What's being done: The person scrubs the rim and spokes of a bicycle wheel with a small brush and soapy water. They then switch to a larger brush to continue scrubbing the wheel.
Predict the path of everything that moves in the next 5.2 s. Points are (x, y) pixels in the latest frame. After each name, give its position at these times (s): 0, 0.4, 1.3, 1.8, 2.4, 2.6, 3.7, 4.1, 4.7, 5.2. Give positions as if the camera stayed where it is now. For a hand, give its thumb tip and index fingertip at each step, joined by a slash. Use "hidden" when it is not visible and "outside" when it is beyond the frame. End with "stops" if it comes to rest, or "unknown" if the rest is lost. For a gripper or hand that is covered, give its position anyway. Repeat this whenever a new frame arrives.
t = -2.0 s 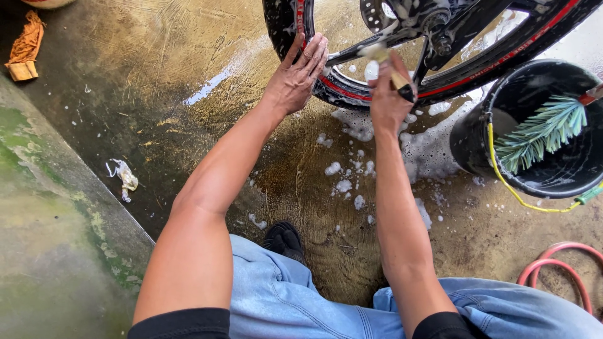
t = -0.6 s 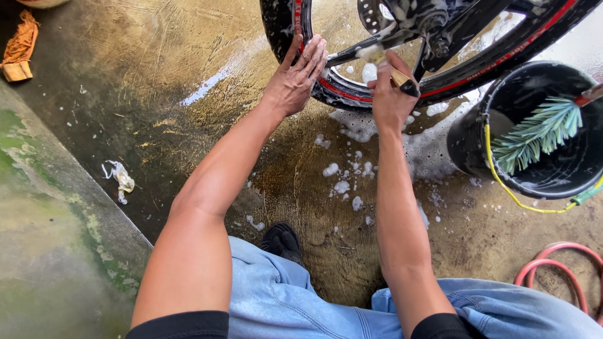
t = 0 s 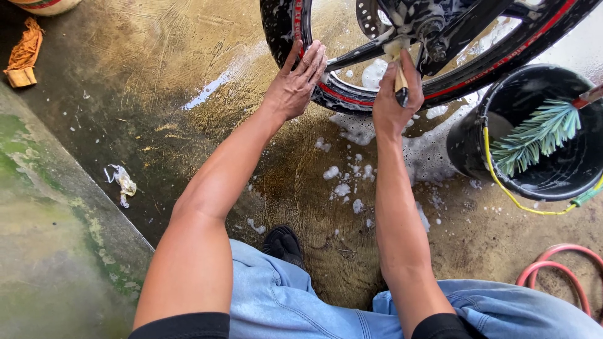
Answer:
small wooden-handled paintbrush: (399, 75) (394, 77) (347, 91) (359, 87) (365, 84) (384, 79) (395, 72) (392, 75) (391, 76) (397, 70)
right hand: (389, 64)/(398, 49) (386, 68)/(397, 51) (334, 88)/(336, 73) (346, 86)/(347, 70) (354, 80)/(356, 64) (377, 72)/(383, 55) (388, 63)/(396, 48) (379, 68)/(383, 51) (378, 67)/(383, 51) (389, 62)/(396, 44)

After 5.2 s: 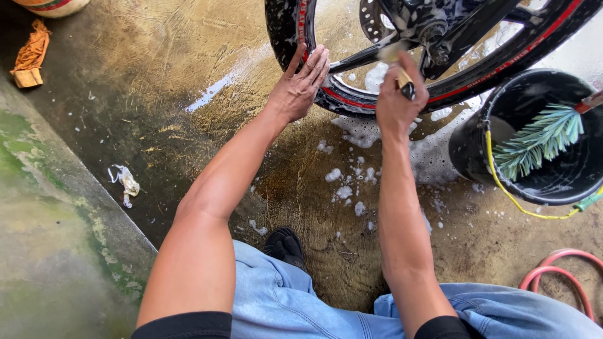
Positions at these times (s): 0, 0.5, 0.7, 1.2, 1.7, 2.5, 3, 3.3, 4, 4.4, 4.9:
small wooden-handled paintbrush: (400, 73) (390, 78) (398, 80) (395, 77) (382, 83) (398, 78) (401, 78) (362, 87) (399, 77) (349, 93) (346, 94)
right hand: (393, 66)/(400, 48) (381, 72)/(385, 55) (391, 71)/(395, 58) (389, 70)/(383, 59) (371, 78)/(373, 65) (384, 72)/(391, 59) (395, 69)/(404, 57) (349, 87)/(351, 74) (390, 70)/(398, 59) (337, 94)/(338, 78) (333, 94)/(336, 77)

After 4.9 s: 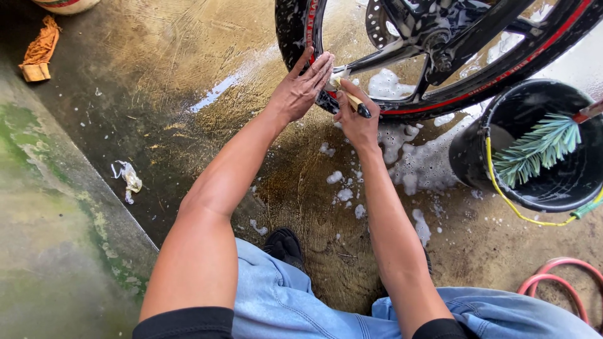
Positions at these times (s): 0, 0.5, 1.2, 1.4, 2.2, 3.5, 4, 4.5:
small wooden-handled paintbrush: (351, 97) (350, 96) (379, 88) (372, 91) (413, 75) (389, 15) (374, 19) (365, 7)
left hand: (314, 85)/(332, 67) (314, 82)/(332, 64) (314, 84)/(333, 64) (313, 84)/(333, 64) (318, 85)/(332, 65) (312, 21)/outside (302, 20)/outside (300, 16)/outside
right hand: (338, 97)/(341, 80) (338, 97)/(339, 82) (369, 85)/(371, 76) (361, 85)/(361, 77) (403, 64)/(406, 56) (381, 17)/outside (367, 14)/outside (361, 1)/outside

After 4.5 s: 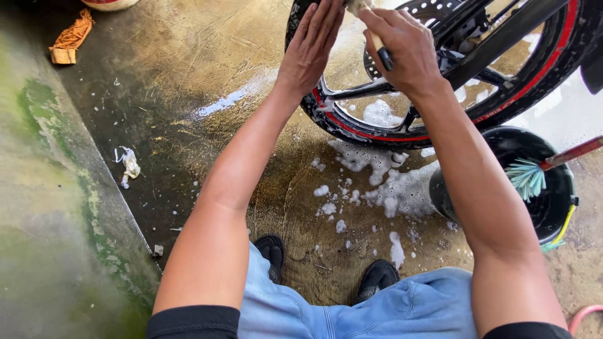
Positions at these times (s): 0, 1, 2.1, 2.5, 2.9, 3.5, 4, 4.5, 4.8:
small wooden-handled paintbrush: (373, 36) (390, 50) (390, 48) (402, 70) (395, 71) (392, 57) (387, 58) (401, 71) (394, 79)
right hand: (371, 31)/(360, 11) (384, 50)/(379, 40) (380, 48)/(378, 38) (400, 72)/(398, 63) (391, 78)/(398, 72) (388, 59)/(385, 46) (388, 61)/(382, 51) (396, 71)/(401, 77) (393, 78)/(396, 74)

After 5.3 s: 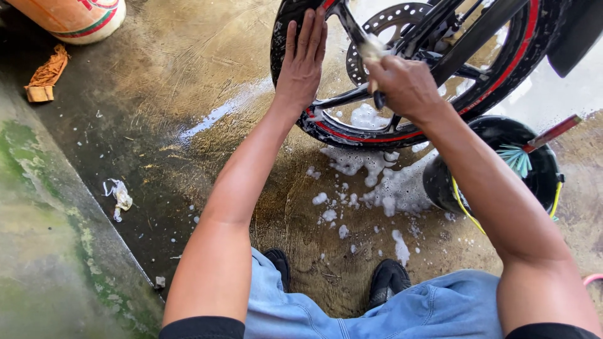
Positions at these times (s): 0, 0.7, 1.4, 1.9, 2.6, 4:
small wooden-handled paintbrush: (374, 73) (411, 36) (394, 39) (406, 45) (421, 49) (361, 132)
black spoked wheel with red rim stripe: (415, 58) (409, 60) (408, 61) (407, 62) (405, 66) (404, 82)
left hand: (311, 54)/(326, 21) (312, 61)/(356, 27) (319, 64)/(356, 31) (319, 66)/(357, 31) (321, 68)/(359, 38) (321, 131)/(334, 109)
right hand: (373, 67)/(370, 58) (409, 42)/(408, 34) (386, 47)/(385, 43) (403, 51)/(405, 46) (422, 60)/(423, 35) (356, 132)/(356, 122)

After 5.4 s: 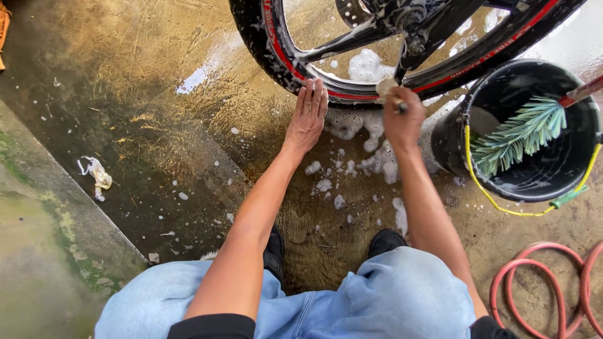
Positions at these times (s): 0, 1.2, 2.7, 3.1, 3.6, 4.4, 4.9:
small wooden-handled paintbrush: (393, 97) (350, 106) (333, 103) (357, 102) (363, 99) (387, 87) (388, 83)
black spoked wheel with red rim stripe: (400, 28) (387, 30) (393, 29) (399, 26) (407, 28) (415, 35) (415, 28)
left hand: (316, 110)/(325, 87) (300, 69)/(248, 68) (299, 66)/(279, 42) (297, 93)/(304, 61) (295, 86)/(321, 63) (325, 101)/(341, 84) (323, 103)/(341, 84)
right hand: (389, 97)/(389, 88) (341, 107)/(342, 100) (329, 101)/(323, 91) (353, 101)/(352, 96) (356, 95)/(355, 86) (384, 86)/(385, 65) (387, 80)/(389, 56)

